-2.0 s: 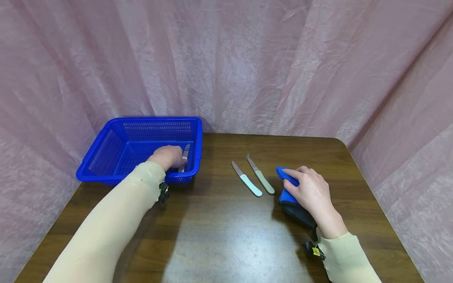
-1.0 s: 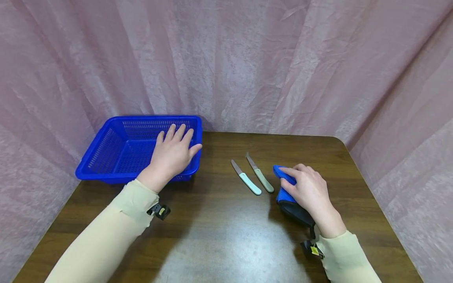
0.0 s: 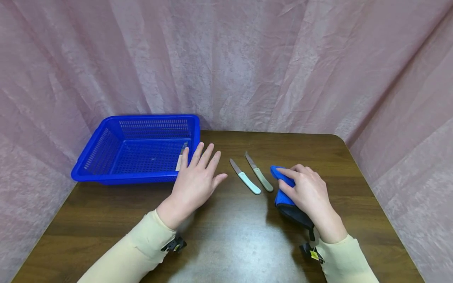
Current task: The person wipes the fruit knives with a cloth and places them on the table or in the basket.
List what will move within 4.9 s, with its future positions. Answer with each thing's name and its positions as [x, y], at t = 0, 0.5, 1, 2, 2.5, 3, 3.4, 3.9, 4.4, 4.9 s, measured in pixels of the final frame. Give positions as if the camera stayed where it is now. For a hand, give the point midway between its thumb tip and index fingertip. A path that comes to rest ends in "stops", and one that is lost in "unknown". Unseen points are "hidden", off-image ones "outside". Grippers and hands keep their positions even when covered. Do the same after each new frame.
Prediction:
fruit knife with light blue handle: [244, 177] [244, 177] [244, 177] [244, 177] [241, 178] [235, 180] [235, 178] [236, 179] [236, 181] [231, 179]
left hand: [221, 163] [236, 177] [246, 187] [256, 197] [251, 200] [242, 205] [236, 191] [230, 186] [225, 185] [220, 183]

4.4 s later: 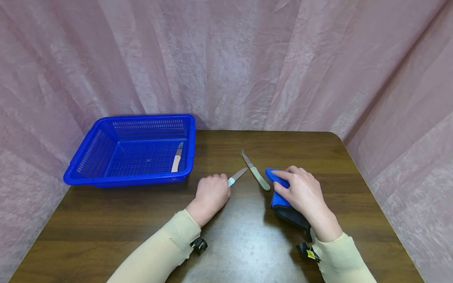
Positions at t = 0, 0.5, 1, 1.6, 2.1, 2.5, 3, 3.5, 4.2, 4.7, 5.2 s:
fruit knife with light blue handle: [232, 181] [227, 179] [225, 178] [221, 172] [222, 172] [221, 174] [222, 173] [222, 172] [220, 170] stops
blue cloth with black trim: [285, 198] [283, 196] [274, 193] [263, 192] [255, 192] [252, 191] [252, 191] [256, 190] [261, 186] [266, 184] [262, 185]
left hand: [222, 185] [216, 184] [214, 185] [210, 179] [211, 179] [212, 179] [212, 179] [211, 179] [209, 177] stops
right hand: [272, 176] [270, 174] [260, 172] [248, 171] [237, 173] [234, 173] [234, 172] [239, 170] [247, 166] [253, 162] [247, 163]

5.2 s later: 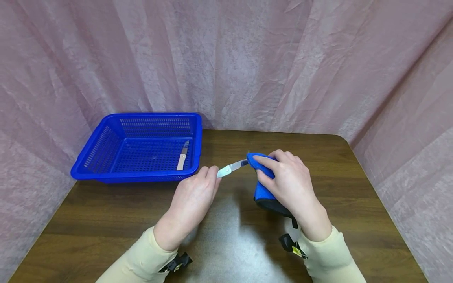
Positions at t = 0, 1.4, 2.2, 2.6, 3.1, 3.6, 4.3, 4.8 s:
blue cloth with black trim: [269, 186] [260, 193] [266, 190] [267, 189] [269, 189] [271, 188] [275, 186] [276, 185]
right hand: [255, 164] [242, 174] [249, 169] [251, 169] [254, 167] [257, 166] [261, 163] [263, 162]

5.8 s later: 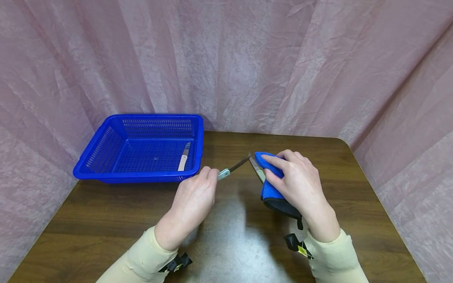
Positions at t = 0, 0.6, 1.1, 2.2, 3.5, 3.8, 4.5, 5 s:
blue cloth with black trim: [275, 186] [274, 186] [271, 187] [260, 194] [263, 194] [265, 192] [270, 189] [272, 188]
left hand: [210, 180] [217, 181] stops
right hand: [262, 162] [261, 162] [258, 165] [242, 176] [245, 174] [249, 172] [255, 168] [259, 165]

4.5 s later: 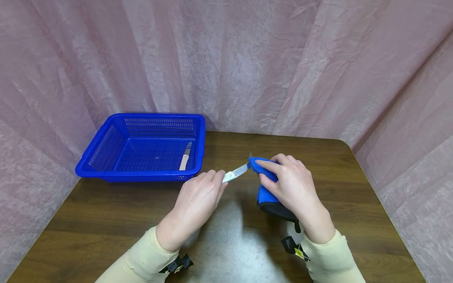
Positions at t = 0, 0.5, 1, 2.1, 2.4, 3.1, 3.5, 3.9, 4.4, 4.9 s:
fruit knife with light blue handle: [231, 175] [231, 175] [230, 175] [230, 176] [231, 176] [230, 176] [230, 176] [230, 176] [227, 172] [211, 165]
blue cloth with black trim: [272, 189] [274, 188] [273, 189] [261, 196] [263, 195] [268, 192] [271, 190] stops
left hand: [222, 180] [221, 180] [222, 180] [223, 179] [222, 181] [223, 180] [222, 180] [222, 180] [218, 177] [201, 169]
right hand: [257, 168] [261, 166] [259, 166] [243, 177] [244, 175] [252, 171] [255, 169] [259, 167] [262, 166] [260, 170]

